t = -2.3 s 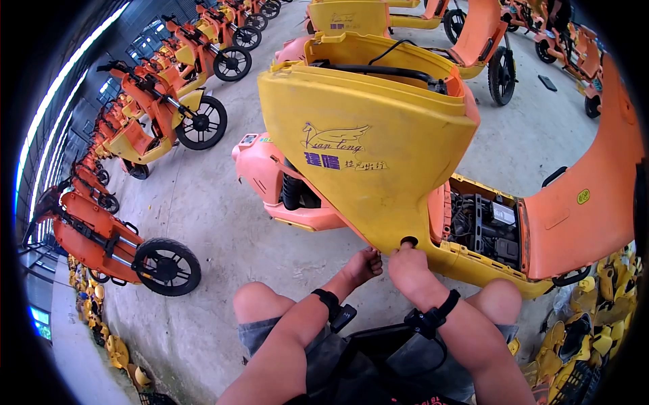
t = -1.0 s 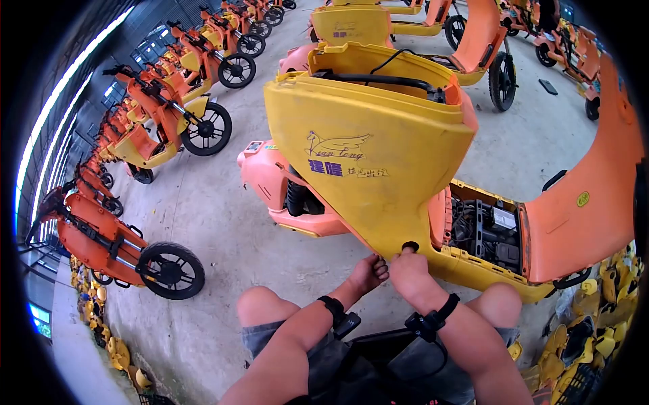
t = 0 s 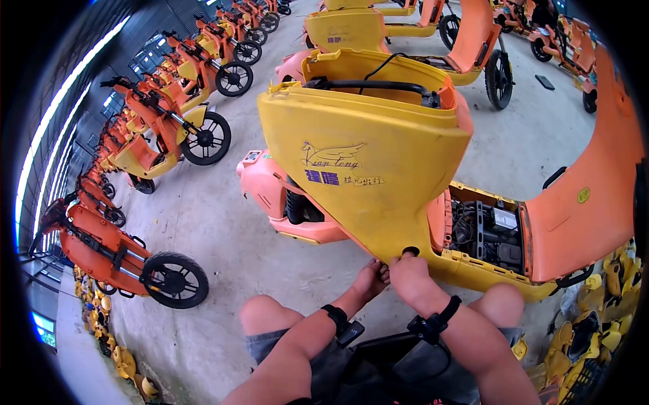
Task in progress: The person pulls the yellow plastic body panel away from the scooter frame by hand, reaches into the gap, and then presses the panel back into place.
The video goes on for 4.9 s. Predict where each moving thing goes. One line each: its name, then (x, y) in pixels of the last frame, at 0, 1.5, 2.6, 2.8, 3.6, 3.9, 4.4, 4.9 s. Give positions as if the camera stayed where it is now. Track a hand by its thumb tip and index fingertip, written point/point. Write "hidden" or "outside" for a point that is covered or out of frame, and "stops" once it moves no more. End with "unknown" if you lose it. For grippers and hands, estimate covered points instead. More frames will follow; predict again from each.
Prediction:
yellow plastic scooter body panel: (375, 183) (357, 186) (353, 185) (356, 188) (361, 186) (366, 186) (380, 181) (396, 170)
left hand: (381, 256)/(383, 257) (385, 257)/(403, 256) (385, 262)/(386, 256) (380, 258)/(385, 255) (379, 261)/(380, 259) stops

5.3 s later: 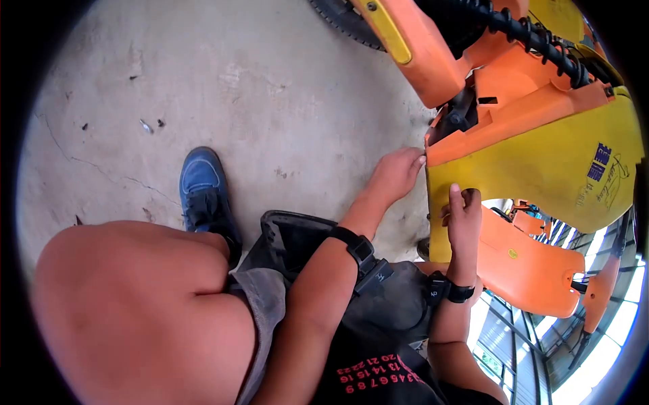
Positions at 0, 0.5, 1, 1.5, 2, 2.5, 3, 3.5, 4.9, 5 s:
yellow plastic scooter body panel: (556, 170) (554, 171) (552, 170) (552, 169) (547, 170) (545, 169) (539, 176) (541, 170) stops
left hand: (421, 157)/(422, 154) (420, 157)/(417, 157) (421, 155)/(420, 155) (421, 156)/(421, 152) (418, 140)/(427, 149) (418, 151)/(415, 151) (422, 167)/(418, 157) (420, 160)/(415, 155) stops
right hand: (458, 182)/(456, 191) (454, 183)/(465, 190) (454, 181)/(463, 191) (454, 183)/(462, 191) (445, 185)/(421, 179) (464, 192)/(449, 164) (459, 189)/(436, 161) (458, 188)/(434, 159) (463, 196)/(441, 162) (462, 194)/(441, 162)

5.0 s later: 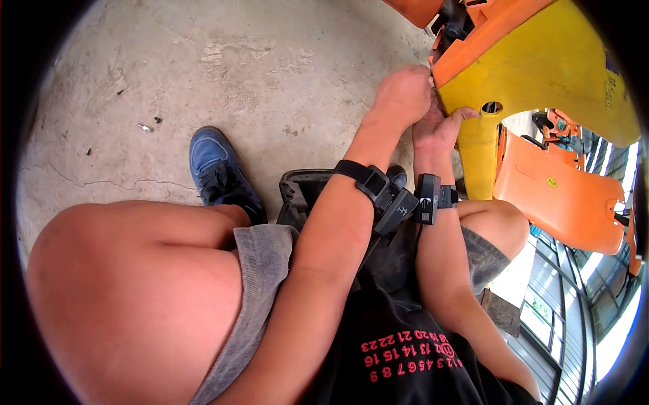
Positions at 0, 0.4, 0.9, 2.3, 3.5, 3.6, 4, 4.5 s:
left hand: (428, 78)/(422, 78) (430, 76)/(427, 76) (428, 77)/(425, 77) (426, 76)/(423, 73) (430, 73)/(435, 84) (430, 75)/(435, 86) (430, 74)/(436, 83) (430, 75)/(433, 74)
right hand: (482, 110)/(451, 82) (479, 108)/(446, 79) (481, 109)/(448, 82) (483, 111)/(444, 80) (478, 110)/(444, 83) (479, 109)/(443, 83) (485, 112)/(436, 82) (480, 113)/(432, 79)

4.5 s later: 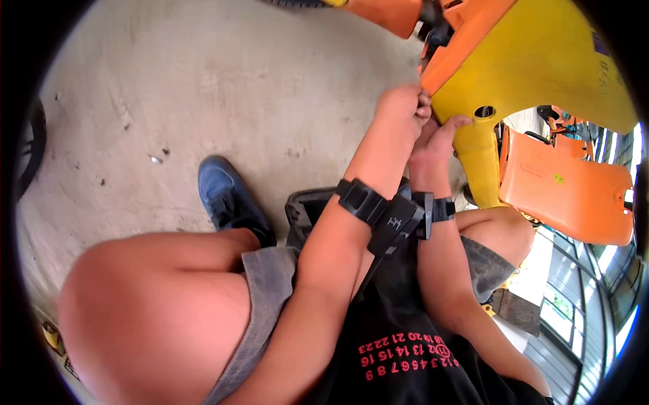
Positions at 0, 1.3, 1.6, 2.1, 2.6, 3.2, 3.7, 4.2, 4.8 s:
yellow plastic scooter body panel: (550, 69) (503, 12) (508, 12) (509, 20) (512, 22) (501, 18) (503, 20) (506, 21) (511, 22)
left hand: (419, 87)/(421, 86) (420, 91)/(417, 96) (422, 92)/(419, 99) (402, 86)/(403, 94) (390, 92)/(389, 90) (416, 88)/(412, 83) (419, 92)/(409, 88) (426, 96)/(418, 90) (425, 95)/(416, 92)
right hand: (473, 119)/(422, 91) (473, 124)/(451, 105) (469, 122)/(449, 104) (466, 121)/(449, 102) (470, 122)/(451, 103) (468, 121)/(445, 101) (470, 122)/(447, 102) stops

